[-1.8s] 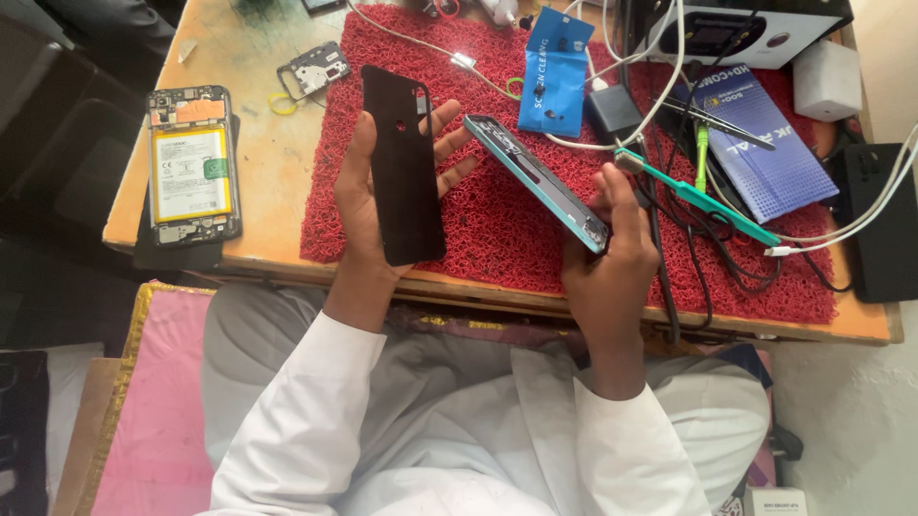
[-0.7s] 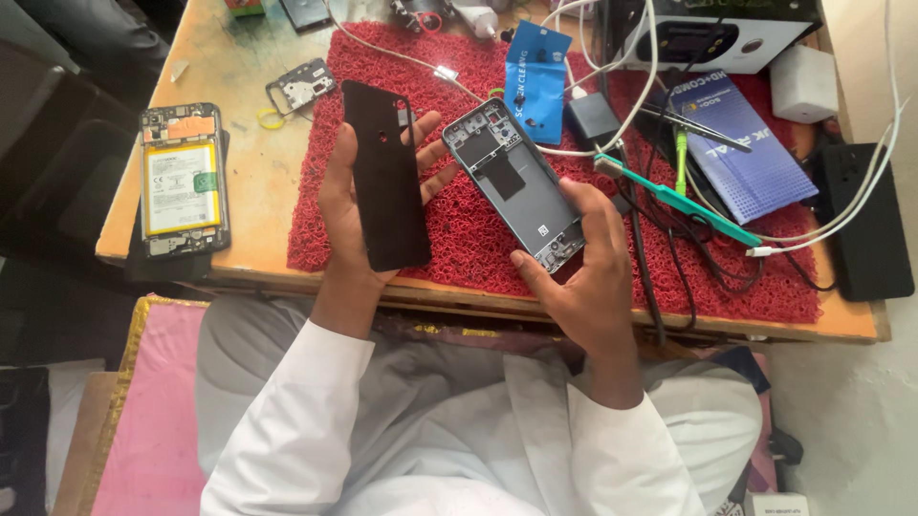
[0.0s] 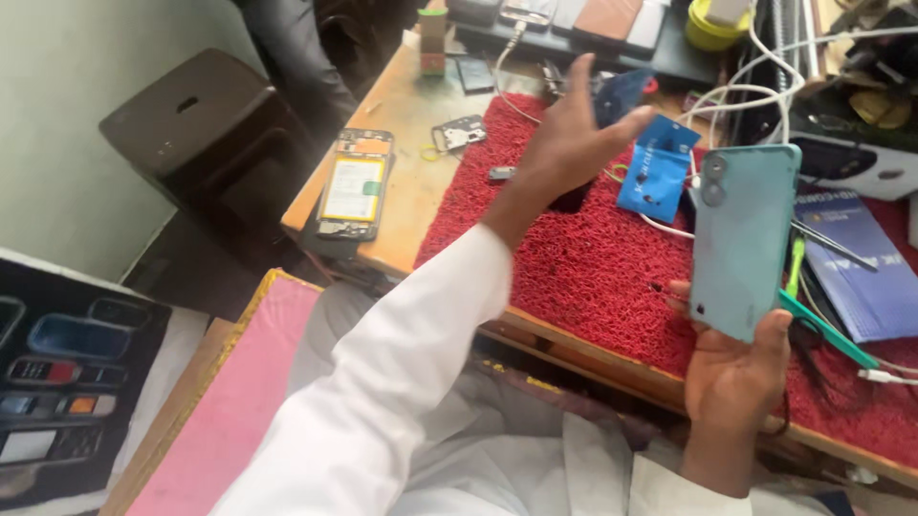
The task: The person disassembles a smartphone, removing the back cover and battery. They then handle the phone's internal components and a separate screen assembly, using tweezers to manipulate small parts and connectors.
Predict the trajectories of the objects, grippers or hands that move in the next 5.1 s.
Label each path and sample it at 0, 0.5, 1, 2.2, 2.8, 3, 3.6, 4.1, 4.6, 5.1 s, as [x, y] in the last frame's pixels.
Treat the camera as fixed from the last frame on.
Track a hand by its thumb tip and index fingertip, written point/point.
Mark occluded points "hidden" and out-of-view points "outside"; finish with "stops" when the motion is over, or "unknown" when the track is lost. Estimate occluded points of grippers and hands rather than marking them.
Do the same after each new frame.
blue phone back cover with black inside: [614, 103] [588, 156] [573, 147] stops
teal phone housing with grey inside: [743, 241] [734, 241] [594, 232] [606, 239] stops
phone midframe with battery: [356, 185] [356, 185] [356, 185] [334, 180] [369, 165] [431, 165] [503, 233] [498, 241] [500, 232] [500, 232]
black phone screen assembly: [334, 247] [334, 247] [334, 247] [314, 243] [324, 211] [327, 208] [322, 198] [296, 170] [404, 166] [463, 182]
small red tab: hidden hidden hidden hidden hidden hidden hidden [295, 174] [392, 178] [448, 198]
left hand: [640, 118]/[586, 60] [575, 161]/[531, 101] [350, 248]/[338, 210] [279, 253]/[233, 217] [279, 250]/[237, 218] [277, 250]/[239, 221] [299, 261]/[281, 197] [269, 204]/[218, 169] [370, 229]/[343, 187] [427, 256]/[388, 196]
right hand: [789, 317]/[732, 272] [769, 313]/[713, 266] [582, 281]/[579, 262] [272, 212]/[324, 149] [314, 177]/[365, 127] [400, 152]/[392, 139] [489, 228]/[466, 198] [488, 232]/[481, 208] [475, 215]/[477, 197] [450, 210]/[450, 197]

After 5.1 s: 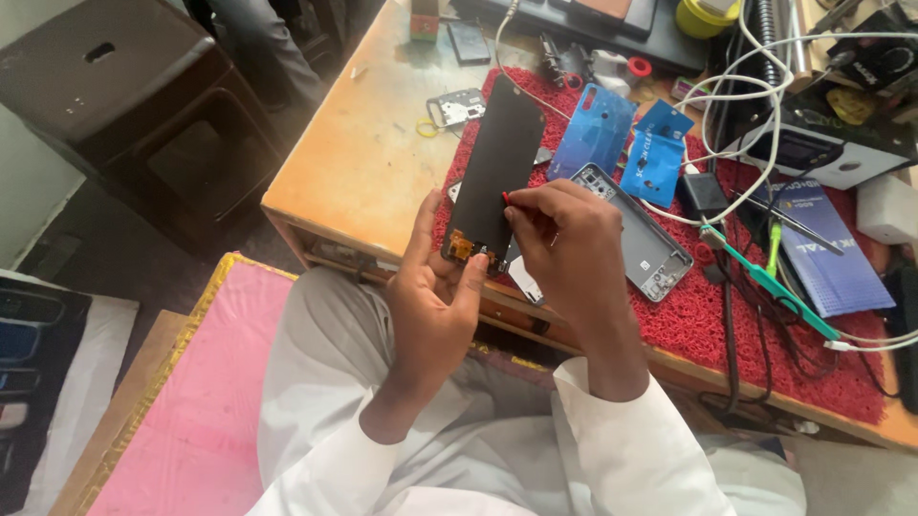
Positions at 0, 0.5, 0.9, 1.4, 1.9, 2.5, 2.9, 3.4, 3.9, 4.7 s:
black phone screen assembly: [495, 172] [516, 189] [530, 192] [591, 185] [547, 182] [412, 139] [367, 125] [372, 136] [376, 127] [398, 144]
small red tab: [506, 196] [529, 207] [576, 269] [572, 300] [584, 294] [582, 268] [546, 282] [541, 287] [553, 289] [558, 236]
left hand: [481, 261]/[432, 191] [497, 271]/[456, 203] [517, 274]/[482, 214] [568, 281]/[554, 247] [553, 280]/[544, 261] [446, 218]/[426, 194] [409, 196]/[358, 164] [409, 193]/[346, 163] [410, 189]/[334, 162] [409, 198]/[349, 148]
right hand: [509, 210]/[509, 195] [537, 218]/[540, 217] [581, 270]/[582, 269] [587, 301]/[588, 298] [600, 294]/[599, 295] [590, 268]/[592, 271] [557, 280]/[562, 277] [548, 278]/[552, 277] [560, 277]/[561, 282] [564, 238]/[568, 236]

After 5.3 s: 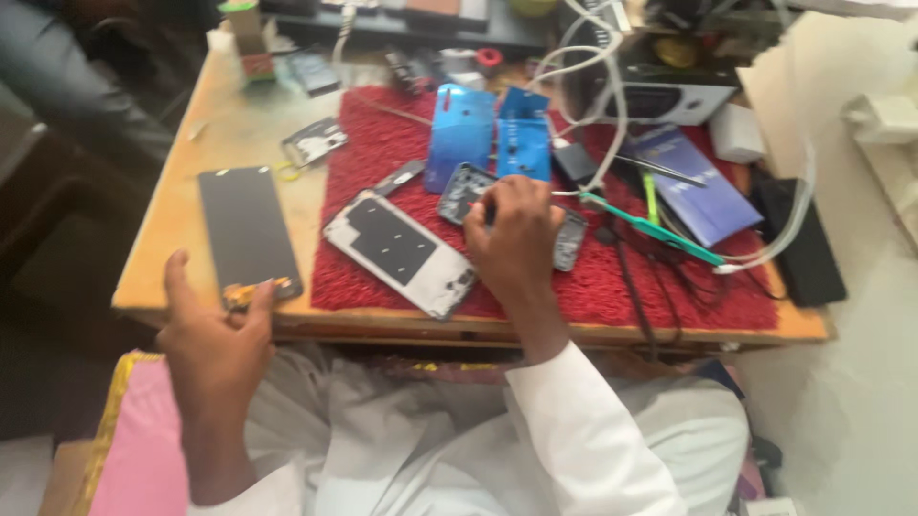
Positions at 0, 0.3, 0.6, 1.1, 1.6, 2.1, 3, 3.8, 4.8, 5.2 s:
phone midframe with battery: [400, 254] [400, 254] [400, 254] [400, 254] [384, 262] [400, 259] [417, 270] [427, 256] stops
metal tweezers: [663, 171] [663, 171] [663, 171] [667, 179] [580, 241] [536, 256] [528, 258] [486, 238] [497, 243] [497, 247]
left hand: [270, 292]/[180, 255] [263, 298]/[176, 268] [274, 291]/[226, 263] [357, 269]/[330, 194] [347, 298]/[348, 169] [356, 291]/[395, 174] [406, 306]/[355, 176] [407, 274]/[330, 183] [406, 263]/[340, 182] [404, 261]/[361, 182]
right hand: [476, 210]/[485, 206] [504, 212]/[504, 206] [671, 191]/[689, 173] [691, 198]/[701, 184] [596, 263]/[599, 240] [543, 273]/[543, 255] [531, 265]/[531, 247] [488, 244]/[494, 230] [499, 249]/[509, 239] [498, 251]/[507, 247]

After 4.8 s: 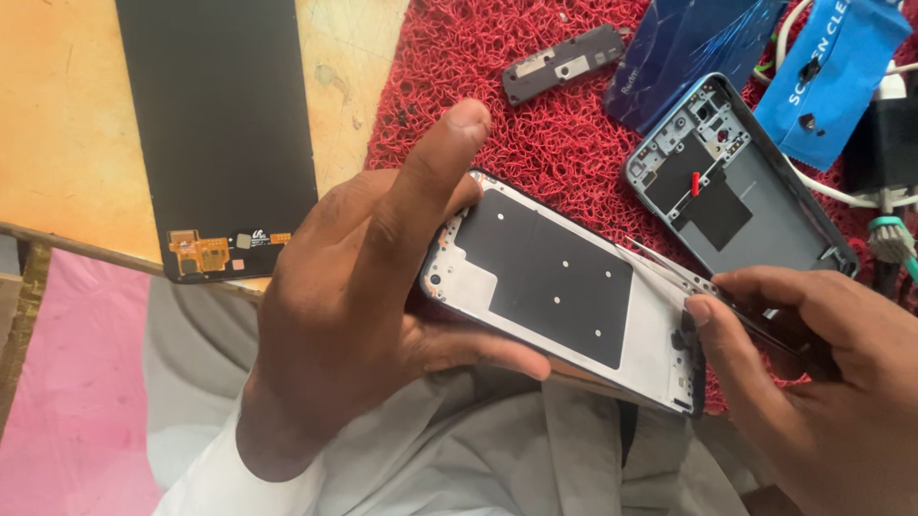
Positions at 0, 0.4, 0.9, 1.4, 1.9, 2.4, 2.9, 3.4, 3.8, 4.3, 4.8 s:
phone midframe with battery: [567, 291] [557, 296] [561, 299] [558, 304] [554, 312] [549, 306] [553, 295] [560, 258] [549, 276] stops
metal tweezers: [696, 284] [687, 286] [683, 283] [645, 258] [604, 230] [608, 233] [622, 241] [630, 318] [635, 383] [638, 385] [651, 371]
left hand: [546, 383]/[449, 133] [541, 376]/[505, 135] [542, 382]/[498, 127] [533, 395]/[475, 134] [524, 396]/[433, 146] [530, 385]/[429, 151] [531, 372]/[463, 148] [501, 243]/[497, 202] [496, 270]/[495, 237] [498, 273]/[491, 235] [510, 256]/[498, 231]
right hand: [697, 302]/[723, 288] [692, 303]/[706, 292] [691, 304]/[700, 294] [651, 274]/[664, 269] [610, 246]/[623, 238] [620, 256]/[635, 244] [633, 268]/[644, 249] [653, 327]/[668, 308] [656, 361]/[667, 343] [662, 367]/[672, 346] [665, 372]/[674, 348]

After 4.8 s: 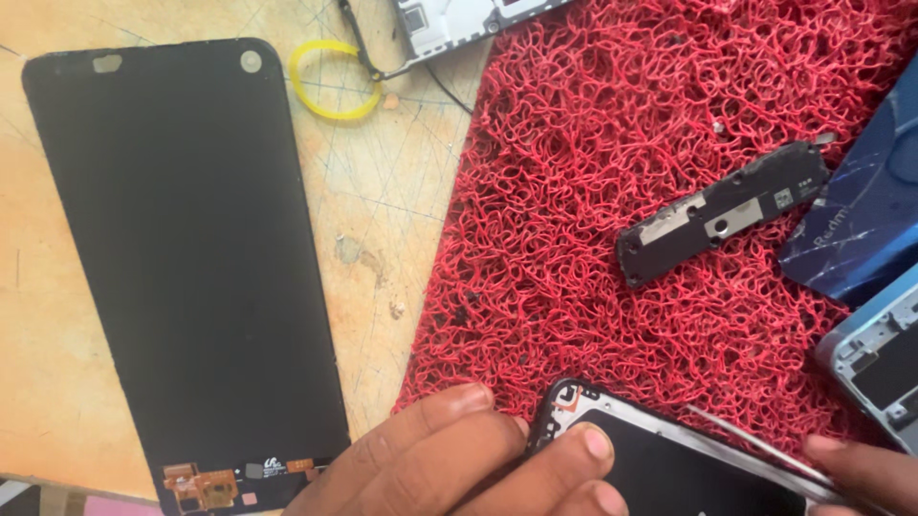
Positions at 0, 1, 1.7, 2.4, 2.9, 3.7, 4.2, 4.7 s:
phone midframe with battery: [667, 470] [685, 478] [682, 480] [674, 498] [668, 503] outside outside outside
metal tweezers: [767, 454] [758, 450] [747, 431] [731, 400] [727, 391] [721, 383] [689, 371] [680, 373]
left hand: [610, 473]/[595, 457] [611, 490]/[615, 491] [609, 475]/[610, 479] [597, 490]/[600, 482] [595, 496]/[598, 486] [599, 503]/[592, 495] outside/[586, 493] outside/[580, 469]
right hand: [787, 456]/[804, 434] [790, 467]/[806, 441] [784, 452]/[806, 428] [755, 428]/[778, 398] [758, 428]/[779, 397] [746, 430]/[752, 408] [721, 431]/[733, 404] [711, 423]/[725, 393]

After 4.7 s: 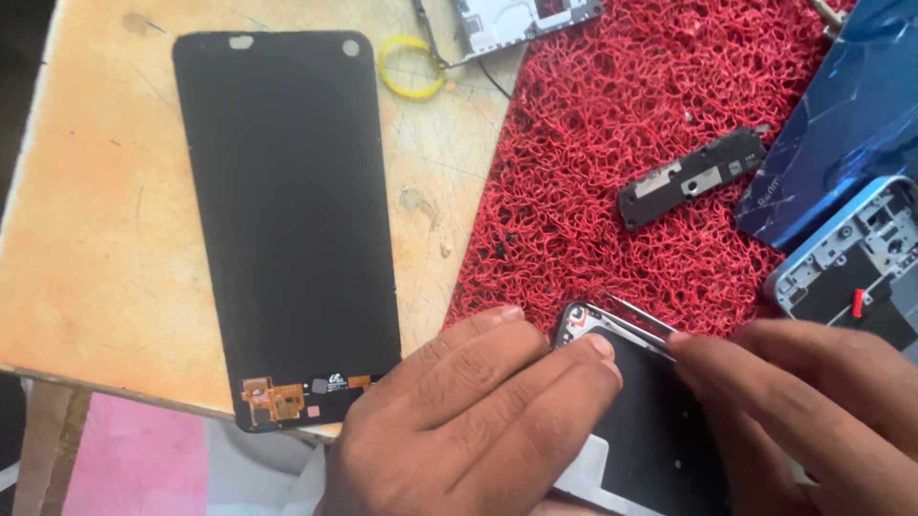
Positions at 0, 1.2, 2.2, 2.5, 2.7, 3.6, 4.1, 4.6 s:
phone midframe with battery: [667, 426] [669, 446] [663, 453] [660, 453] [661, 454] [672, 456] [691, 476] [700, 476]
metal tweezers: [660, 330] [667, 332] [664, 329] [660, 324] [661, 325] [640, 311] [636, 307] [641, 291]
left hand: [640, 481]/[593, 362] outside/[587, 368] outside/[587, 381] outside/[585, 382] outside/[587, 384] outside/[584, 399] outside/[585, 409] outside/[586, 401]
right hand: [686, 372]/[696, 338] [687, 395]/[696, 357] [695, 379]/[706, 344] [697, 376]/[707, 343] [698, 374]/[708, 345] [677, 340]/[690, 302] [643, 322]/[654, 277] [644, 311]/[644, 268]

